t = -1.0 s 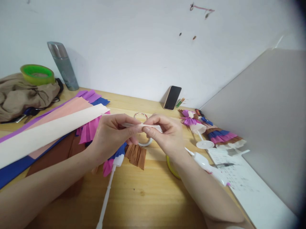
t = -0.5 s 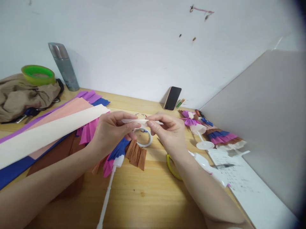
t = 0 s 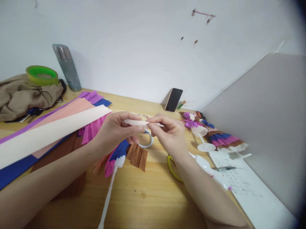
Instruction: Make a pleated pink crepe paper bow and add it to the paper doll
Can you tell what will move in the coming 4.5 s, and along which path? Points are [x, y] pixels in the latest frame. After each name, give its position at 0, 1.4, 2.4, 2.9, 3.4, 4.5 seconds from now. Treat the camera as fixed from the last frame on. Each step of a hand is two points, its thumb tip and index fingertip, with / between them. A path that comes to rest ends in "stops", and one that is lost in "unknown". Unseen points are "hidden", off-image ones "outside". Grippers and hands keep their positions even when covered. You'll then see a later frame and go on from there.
left hand: [146, 128]/[142, 122] [140, 122]/[139, 123] [143, 122]/[139, 121] [142, 121]/[141, 122] [143, 127]/[141, 121] [146, 128]/[144, 120]
right hand: [148, 123]/[146, 126] [145, 127]/[144, 122] [149, 121]/[151, 124] [150, 123]/[154, 126] [149, 122]/[152, 125] [149, 123]/[151, 126]

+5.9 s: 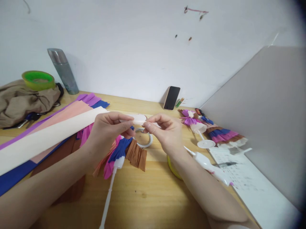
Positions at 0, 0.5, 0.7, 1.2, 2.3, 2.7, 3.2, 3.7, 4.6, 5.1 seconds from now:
pale pink crepe paper piece: [139, 120] [139, 120] [138, 119] [138, 119] [140, 133] [139, 143] [131, 146] [132, 146] [134, 118] [123, 140]
left hand: [137, 122]/[134, 121] [136, 122]/[135, 120] [135, 121]/[134, 116] [135, 122]/[134, 115] [135, 134]/[132, 138] [138, 141]/[138, 137] [138, 127]/[132, 129] [134, 127]/[137, 128] [133, 122]/[132, 118] [128, 157]/[127, 150]
right hand: [143, 123]/[147, 126] [142, 123]/[146, 126] [144, 123]/[144, 122] [145, 121]/[143, 118] [156, 113]/[155, 120] [156, 114]/[156, 118] [142, 125]/[144, 128] [148, 124]/[146, 125] [142, 122]/[141, 122] [135, 161]/[139, 156]

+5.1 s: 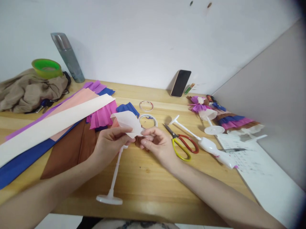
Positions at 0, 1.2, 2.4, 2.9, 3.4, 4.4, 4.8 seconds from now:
pale pink crepe paper piece: [129, 122] [129, 131] [130, 133] [128, 133] stops
left hand: [134, 136]/[133, 131] [135, 145]/[134, 147] [133, 143]/[132, 146] [132, 143]/[131, 144] [136, 153]/[134, 142] [131, 148]/[135, 147] [133, 152]/[135, 151]
right hand: [141, 140]/[144, 137] [139, 148]/[144, 150] [137, 153]/[144, 153] [139, 149]/[147, 153] [140, 150]/[144, 146] [141, 152]/[146, 149] [142, 152]/[145, 151]

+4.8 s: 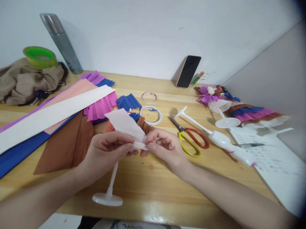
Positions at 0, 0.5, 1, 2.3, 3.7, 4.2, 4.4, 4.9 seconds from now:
left hand: [134, 146]/[136, 145] [136, 142]/[134, 140] [132, 150]/[137, 144] [133, 144]/[128, 145] [130, 142]/[133, 136] [130, 145]/[135, 137] [131, 145]/[135, 139] [131, 143]/[134, 140]
right hand: [145, 146]/[148, 145] [145, 143]/[149, 142] [145, 147]/[147, 145] [141, 152]/[144, 147] [140, 149]/[141, 139] [142, 144]/[141, 141] [142, 143]/[140, 140] [143, 141]/[141, 138]

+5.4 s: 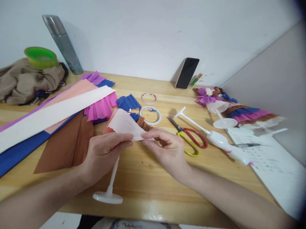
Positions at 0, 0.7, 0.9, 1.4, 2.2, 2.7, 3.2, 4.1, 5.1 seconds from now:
pale pink crepe paper piece: [126, 125] [125, 122] [125, 124] [126, 124] [127, 126] [125, 123] [123, 125] [123, 126] [128, 131]
left hand: [129, 142]/[134, 141] [130, 139]/[129, 141] [130, 139]/[130, 143] [131, 140]/[130, 142] [131, 141]/[128, 144] [129, 141]/[130, 136] [127, 139]/[129, 137] [127, 140]/[129, 144] [133, 145]/[131, 149]
right hand: [143, 139]/[142, 139] [140, 141]/[144, 142] [141, 141]/[144, 141] [142, 141]/[147, 141] [144, 143]/[144, 144] [144, 142]/[139, 139] [144, 140]/[140, 139] [145, 140]/[144, 143] [145, 147]/[149, 151]

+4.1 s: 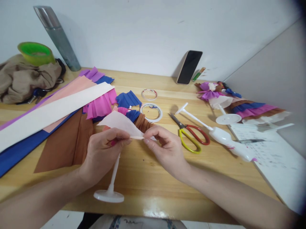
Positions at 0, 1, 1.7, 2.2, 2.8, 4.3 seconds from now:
pale pink crepe paper piece: [122, 123] [128, 129] [127, 130] [129, 131] [130, 130] [129, 127]
left hand: [127, 138]/[129, 142] [133, 143]/[132, 147] [133, 145]/[134, 147] [134, 146]/[134, 148] [133, 146]/[135, 140] [134, 142]/[134, 144]
right hand: [145, 138]/[145, 141] [146, 145]/[150, 149] [146, 144]/[149, 146] [137, 150]/[140, 143] [139, 143]/[145, 146] [140, 143]/[145, 147]

